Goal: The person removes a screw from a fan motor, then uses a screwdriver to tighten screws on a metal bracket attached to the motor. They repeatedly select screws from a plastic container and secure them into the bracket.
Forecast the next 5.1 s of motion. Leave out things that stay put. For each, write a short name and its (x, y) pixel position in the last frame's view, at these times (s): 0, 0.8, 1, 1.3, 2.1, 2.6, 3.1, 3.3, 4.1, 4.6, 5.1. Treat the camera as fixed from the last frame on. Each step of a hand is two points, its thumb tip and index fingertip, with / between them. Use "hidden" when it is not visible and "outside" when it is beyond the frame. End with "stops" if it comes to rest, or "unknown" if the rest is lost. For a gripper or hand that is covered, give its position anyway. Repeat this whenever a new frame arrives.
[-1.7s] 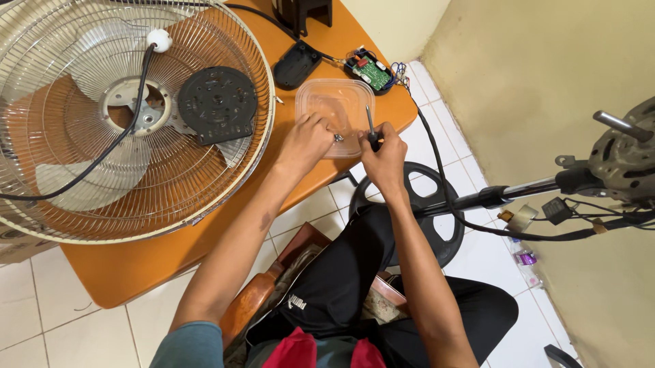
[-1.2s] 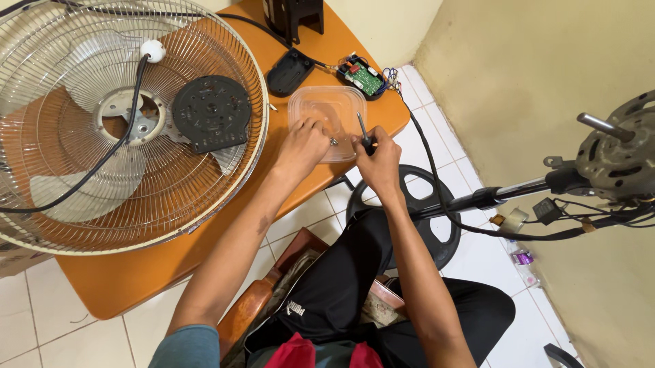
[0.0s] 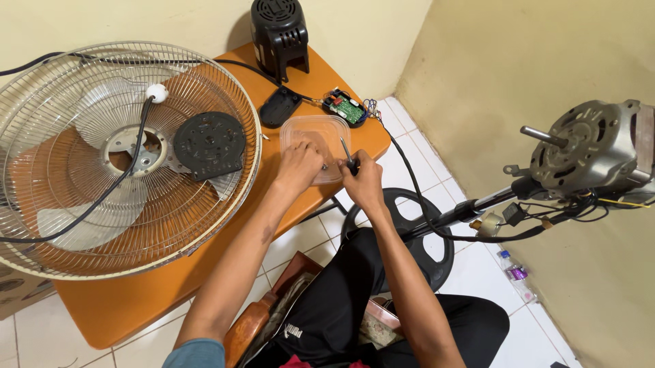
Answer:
black-handled screwdriver: (350, 162) (369, 151) (383, 160) (430, 181) (583, 233) (641, 240) (641, 260) (625, 255) (648, 256) outside outside
metal fan motor: (594, 150) (594, 150) (594, 150) (594, 150) (594, 150) (595, 154) (610, 164) (607, 162) (630, 169) (620, 177) (619, 183)
small metal nut: hidden (327, 138) (352, 145) (388, 145) (523, 148) (553, 182) (583, 165) (577, 176) (625, 174) (614, 237) (627, 268)
metal screw: hidden (331, 139) (357, 148) (405, 163) hidden hidden hidden hidden hidden hidden hidden
left hand: (311, 163)/(313, 157) (327, 142)/(331, 137) (349, 150)/(354, 146) (400, 166)/(403, 164) (523, 159)/(514, 150) (559, 192)/(558, 184) (589, 175)/(581, 167) (582, 187)/(576, 178) (623, 193)/(622, 178) (608, 250)/(618, 235) (622, 279)/(628, 265)
right hand: (340, 162)/(351, 167) (352, 151)/(361, 142) (363, 156)/(367, 141) (411, 168)/(413, 161) (566, 208)/(558, 203) (625, 216)/(616, 212) (629, 233)/(621, 225) (616, 226)/(608, 218) (634, 227)/(624, 223) outside outside

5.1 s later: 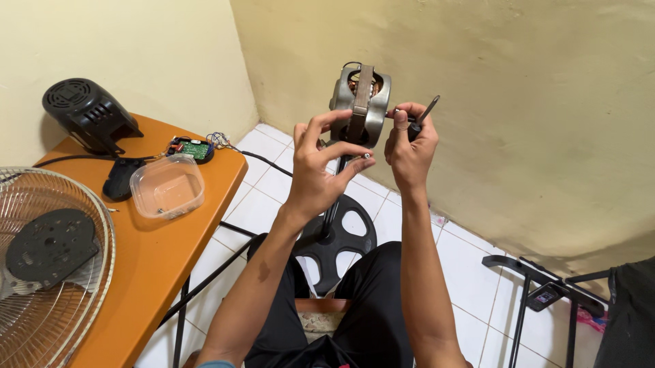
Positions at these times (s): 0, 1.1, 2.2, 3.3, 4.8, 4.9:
black-handled screwdriver: (418, 123) (419, 140) (409, 140) (383, 157) (379, 177) (381, 174)
small metal nut: (367, 155) (349, 136) (351, 142) (339, 148) (347, 174) (347, 169)
left hand: (371, 164)/(365, 153) (352, 140)/(350, 131) (353, 145)/(350, 135) (342, 154)/(346, 143) (347, 178)/(354, 174) (347, 174)/(355, 170)
right hand: (401, 110)/(397, 111) (404, 120)/(404, 121) (395, 118)/(396, 120) (351, 148)/(355, 146) (354, 176)/(353, 168) (356, 172)/(354, 164)

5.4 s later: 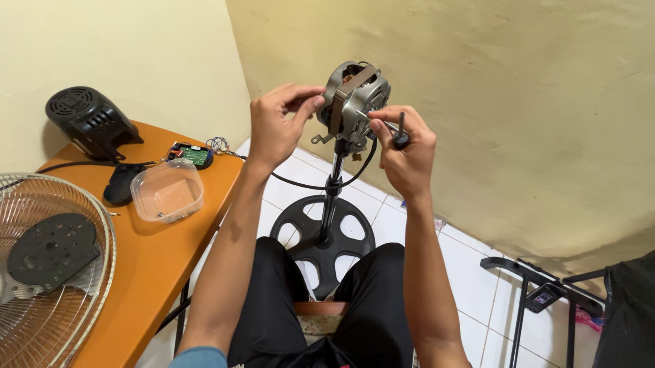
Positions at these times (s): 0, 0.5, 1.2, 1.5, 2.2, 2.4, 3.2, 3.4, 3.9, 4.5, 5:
black-handled screwdriver: (401, 135) (391, 126) (404, 115) (405, 116) (392, 122) (392, 121) (389, 122) (388, 122) (391, 120) (393, 123) (386, 118)
metal screw: (362, 113) (359, 105) (369, 102) (369, 101) (368, 99) (371, 98) (378, 99) (377, 99) (375, 97) (370, 99) (358, 94)
left hand: (320, 98)/(322, 89) (333, 102)/(336, 92) (344, 106)/(341, 94) (338, 102)/(342, 89) (346, 103)/(346, 89) (346, 103)/(347, 90) (354, 107)/(353, 92) (354, 106)/(354, 91) (352, 106)/(352, 93) (345, 103)/(346, 94) (335, 92)/(337, 87)
right hand: (373, 123)/(373, 118) (366, 110)/(369, 104) (379, 102)/(378, 100) (379, 101)/(379, 97) (375, 100)/(377, 96) (378, 99)/(379, 97) (384, 98)/(386, 99) (383, 98)/(385, 100) (381, 97)/(383, 95) (376, 99)/(380, 98) (365, 97)/(367, 92)

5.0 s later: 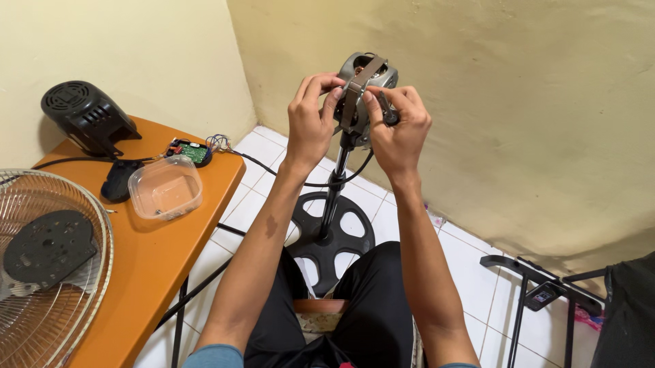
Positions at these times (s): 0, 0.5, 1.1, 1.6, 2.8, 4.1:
black-handled screwdriver: (390, 114) (396, 121) (395, 127) (392, 129) (384, 135) (383, 136)
left hand: (338, 87)/(341, 82) (347, 93)/(347, 82) (356, 98)/(356, 84) (357, 101)/(362, 84) (349, 99)/(353, 73) (349, 100)/(354, 71)
right hand: (369, 92)/(372, 88) (371, 98)/(377, 87) (377, 106)/(383, 90) (375, 111)/(381, 94) (370, 115)/(376, 95) (368, 115)/(375, 95)

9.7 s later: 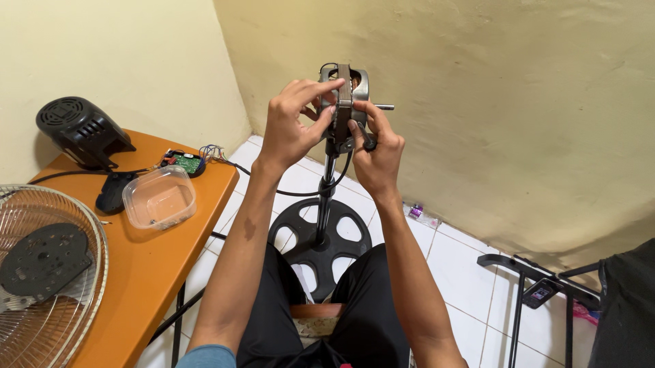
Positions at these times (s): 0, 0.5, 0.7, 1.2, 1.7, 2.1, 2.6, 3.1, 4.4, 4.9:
black-handled screwdriver: (366, 140) (366, 139) (366, 139) (367, 140) (366, 140) (372, 144) (367, 122) (370, 121) (373, 118) (377, 121)
left hand: (330, 108)/(342, 79) (331, 112)/(339, 82) (331, 113)/(340, 83) (333, 114)/(337, 81) (337, 121)/(329, 89) (345, 112)/(323, 89) (335, 105)/(323, 90) (334, 106)/(324, 90) (336, 108)/(327, 94) (335, 110)/(326, 95)
right hand: (351, 121)/(357, 102) (352, 122)/(358, 103) (351, 122)/(358, 102) (351, 121)/(357, 102) (349, 121)/(356, 102) (349, 131)/(357, 108) (364, 131)/(365, 113) (369, 133)/(367, 115) (378, 123)/(380, 114) (373, 129)/(389, 119)

